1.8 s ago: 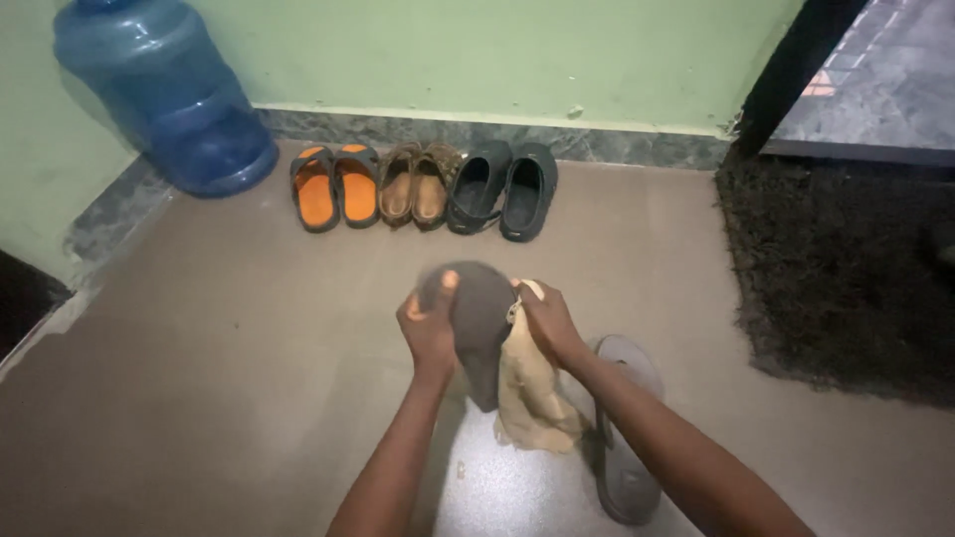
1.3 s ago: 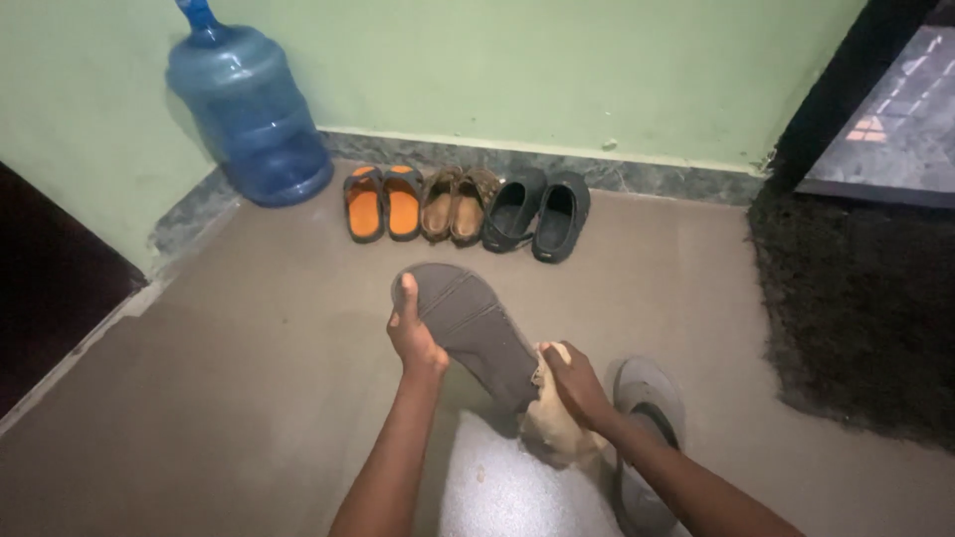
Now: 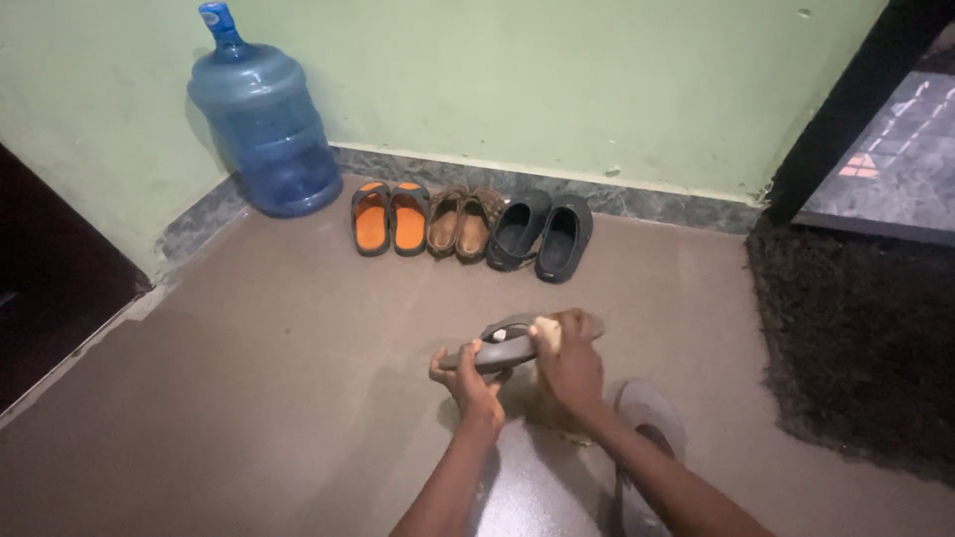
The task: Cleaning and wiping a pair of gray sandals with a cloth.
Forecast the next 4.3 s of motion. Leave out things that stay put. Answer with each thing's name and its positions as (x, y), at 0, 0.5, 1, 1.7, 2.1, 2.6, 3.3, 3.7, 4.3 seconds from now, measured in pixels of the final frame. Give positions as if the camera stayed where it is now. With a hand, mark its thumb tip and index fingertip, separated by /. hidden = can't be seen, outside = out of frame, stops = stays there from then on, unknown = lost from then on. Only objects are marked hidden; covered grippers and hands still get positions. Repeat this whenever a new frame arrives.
gray sandal: (516, 345) (533, 348) (530, 334) (492, 329) (475, 324) (520, 363) (557, 399) (534, 381) (492, 364)
beige cloth: (552, 385) (506, 373) (566, 388) (589, 397) (543, 411) (562, 426) (635, 363) (592, 398) (564, 443)
left hand: (475, 347)/(442, 352) (474, 350)/(445, 361) (459, 342)/(444, 351) (432, 322)/(455, 307) (480, 328)/(482, 326) (509, 354)/(537, 364) (541, 393)/(564, 406) (527, 365)/(551, 384) (480, 355)/(485, 356)
right hand: (536, 327)/(559, 317) (484, 368)/(500, 346) (561, 311)/(576, 299) (580, 332)/(571, 326) (537, 366)/(551, 343) (548, 336)/(566, 312) (601, 286)/(586, 287) (562, 319)/(561, 299) (519, 390)/(521, 350)

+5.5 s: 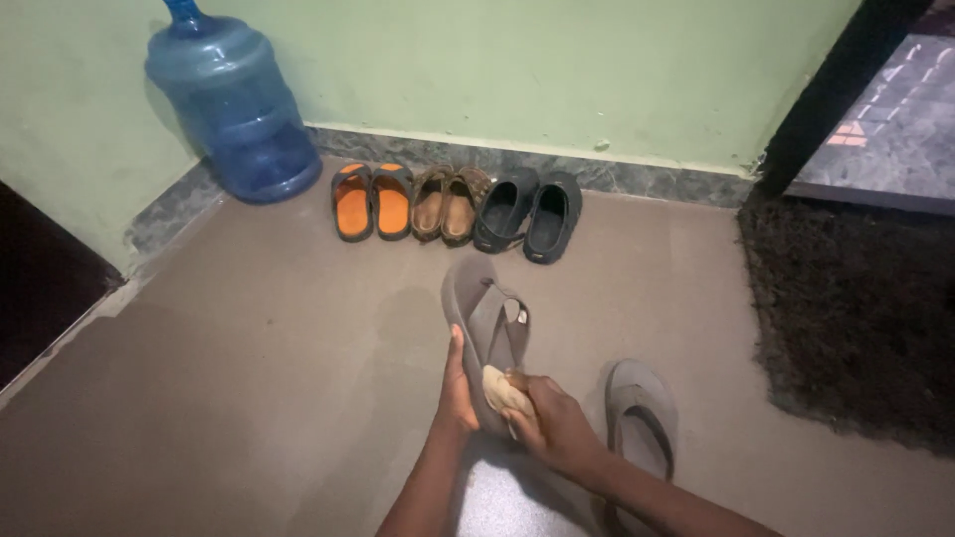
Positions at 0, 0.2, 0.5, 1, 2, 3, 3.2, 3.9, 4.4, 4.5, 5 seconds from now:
gray sandal: (483, 337) (490, 343) (497, 346) (504, 350) (464, 358) (513, 411) (522, 404) (504, 380) (507, 373) (495, 364) (456, 359)
beige cloth: (507, 395) (506, 379) (529, 395) (546, 432) (515, 410) (552, 390) (570, 388) (573, 394) (557, 390) (547, 404) (519, 409)
left hand: (451, 330)/(492, 327) (460, 345)/(498, 349) (484, 352)/(504, 356) (500, 350)/(504, 341) (445, 325)/(473, 326) (516, 375)/(518, 355) (525, 395)/(517, 358) (472, 365)/(532, 365) (498, 362)/(514, 366) (482, 358)/(500, 364) (446, 360)/(463, 361)
right hand: (508, 411)/(512, 375) (509, 390)/(510, 359) (519, 364)/(526, 341) (524, 352)/(532, 340) (493, 393)/(490, 364) (537, 342)/(527, 318) (560, 325)/(546, 305) (568, 330)/(562, 326) (541, 345)/(549, 338) (535, 358)/(537, 348) (511, 404)/(514, 378)

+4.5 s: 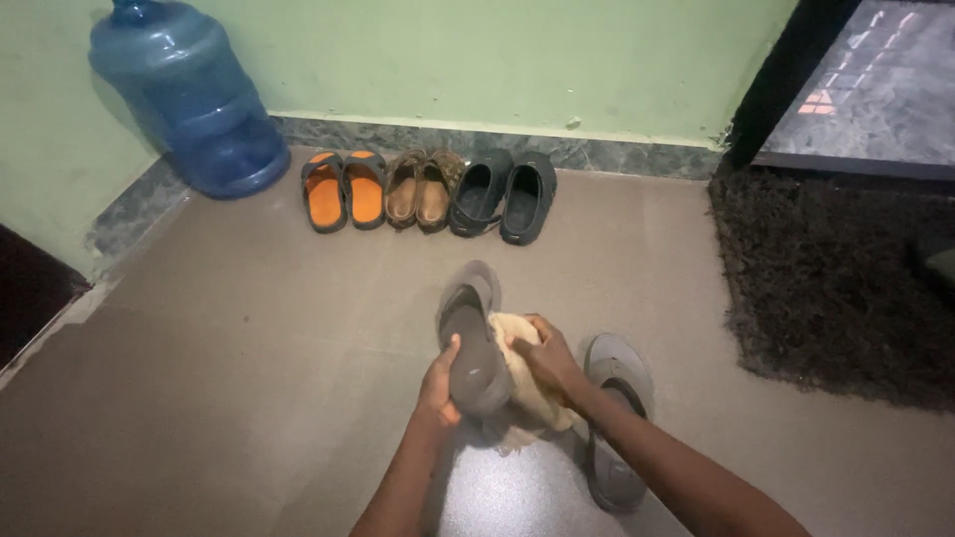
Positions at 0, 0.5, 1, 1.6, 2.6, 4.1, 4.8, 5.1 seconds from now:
gray sandal: (473, 345) (434, 341) (427, 344) (445, 324) (575, 246) (578, 205) stops
gray sandal: (618, 421) (618, 421) (618, 421) (618, 421) (618, 421) (537, 396) (474, 374) (466, 375)
beige cloth: (525, 380) (496, 388) (500, 412) (524, 413) (570, 364) (635, 317) (559, 372) (552, 376)
left hand: (459, 339)/(479, 344) (425, 343)/(443, 343) (423, 348)/(441, 359) (441, 330)/(423, 350) (546, 364)/(539, 353) (505, 381)/(508, 390) (459, 368)/(476, 377) (451, 372)/(474, 383)
right hand: (511, 336)/(514, 326) (487, 383)/(490, 358) (486, 406)/(485, 382) (504, 359)/(502, 369) (580, 278)/(571, 287) (618, 245)/(617, 247) (478, 409)/(476, 379) (472, 431)/(457, 404)

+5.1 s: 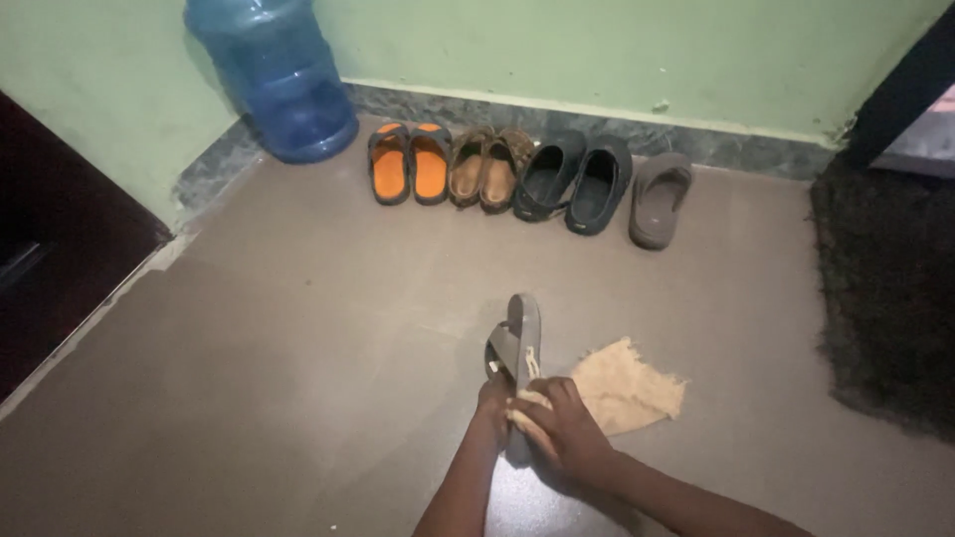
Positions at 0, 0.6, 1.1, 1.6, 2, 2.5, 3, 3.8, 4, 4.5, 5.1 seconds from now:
gray sandal: (518, 370) (510, 388) (520, 387) (518, 389) (512, 381) (509, 376) (527, 390) (563, 397) (560, 370) (548, 352) (557, 314)
beige cloth: (618, 389) (617, 383) (581, 382) (620, 390) (611, 398) (621, 393) (622, 407) (640, 376) (639, 353) (621, 375) (589, 357)
left hand: (503, 364)/(524, 379) (511, 377)/(519, 376) (504, 379)/(524, 382) (502, 383)/(520, 381) (501, 380)/(517, 381) (495, 358)/(514, 369) (517, 361)/(520, 374) (547, 365)/(542, 377) (538, 352)/(538, 345) (553, 348)/(536, 300) (561, 336)/(548, 275)
right hand: (524, 434)/(511, 403) (500, 356)/(486, 339) (522, 313)/(523, 306) (513, 358)/(508, 349) (513, 431)/(501, 417) (541, 425)/(532, 409) (533, 373)/(536, 350) (621, 294)/(619, 289) (653, 256)/(642, 261) (593, 302)/(589, 288) (573, 255)/(572, 265)

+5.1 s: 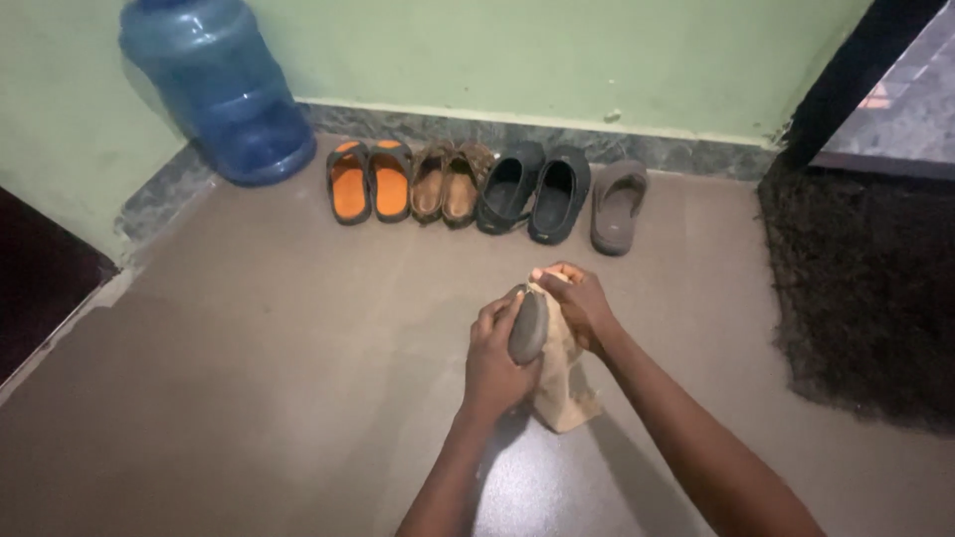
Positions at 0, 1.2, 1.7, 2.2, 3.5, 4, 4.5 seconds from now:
gray sandal: (527, 331) (500, 342) (483, 351) (473, 333) (473, 321) (490, 327) (491, 328)
beige cloth: (560, 370) (538, 376) (530, 389) (537, 377) (520, 384) (525, 402) (527, 403)
left hand: (532, 351)/(516, 294) (503, 349)/(483, 298) (489, 362)/(478, 319) (457, 332)/(442, 312) (469, 329)/(454, 310) (480, 329)/(468, 311) (481, 328)/(470, 311)
right hand: (538, 273)/(538, 283) (495, 303)/(497, 294) (498, 300)/(507, 309) (542, 277)/(543, 284) (525, 294)/(515, 296) (542, 325)/(541, 326) (544, 325)/(539, 330)

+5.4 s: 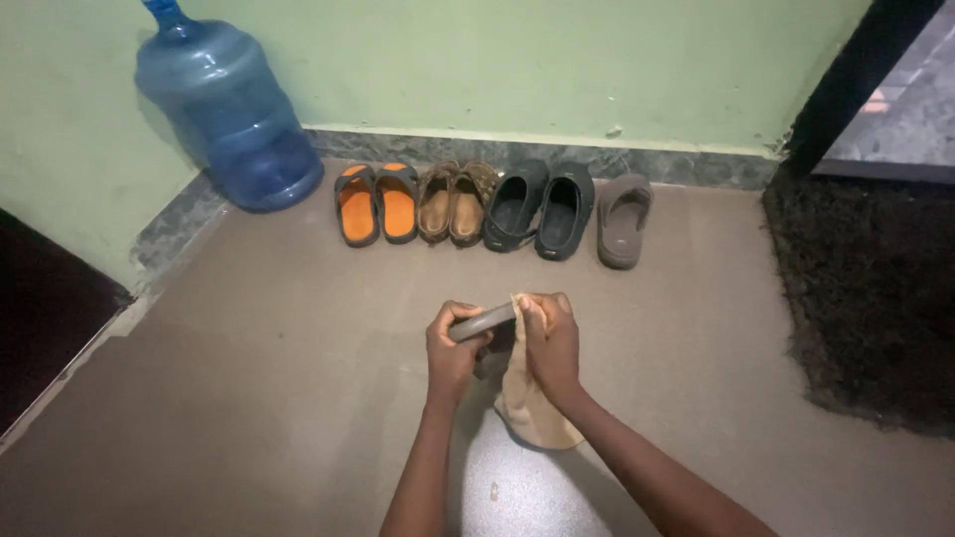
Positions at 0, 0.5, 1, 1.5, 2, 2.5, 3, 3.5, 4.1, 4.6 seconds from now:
gray sandal: (489, 330) (517, 299) (496, 323) (494, 323) (478, 330) (464, 338) (452, 351) (493, 359) (494, 365) (488, 368)
beige cloth: (528, 395) (498, 345) (548, 390) (530, 393) (514, 398) (506, 407) (518, 413) (501, 417) (505, 422) (536, 407)
left hand: (488, 336)/(480, 319) (494, 317)/(490, 307) (508, 338)/(457, 268) (511, 340)/(507, 284) (496, 342)/(485, 312) (478, 355)/(465, 334) (443, 366)/(437, 345) (453, 403)/(459, 374) (465, 405)/(470, 370) (465, 409)/(472, 373)
right hand: (525, 302)/(522, 303) (478, 348)/(472, 328) (558, 299)/(551, 294) (509, 305)/(507, 294) (491, 311)/(493, 305) (507, 331)/(505, 332) (509, 336)/(510, 334) (476, 349)/(480, 345) (486, 363)/(493, 356) (528, 339)/(531, 329)

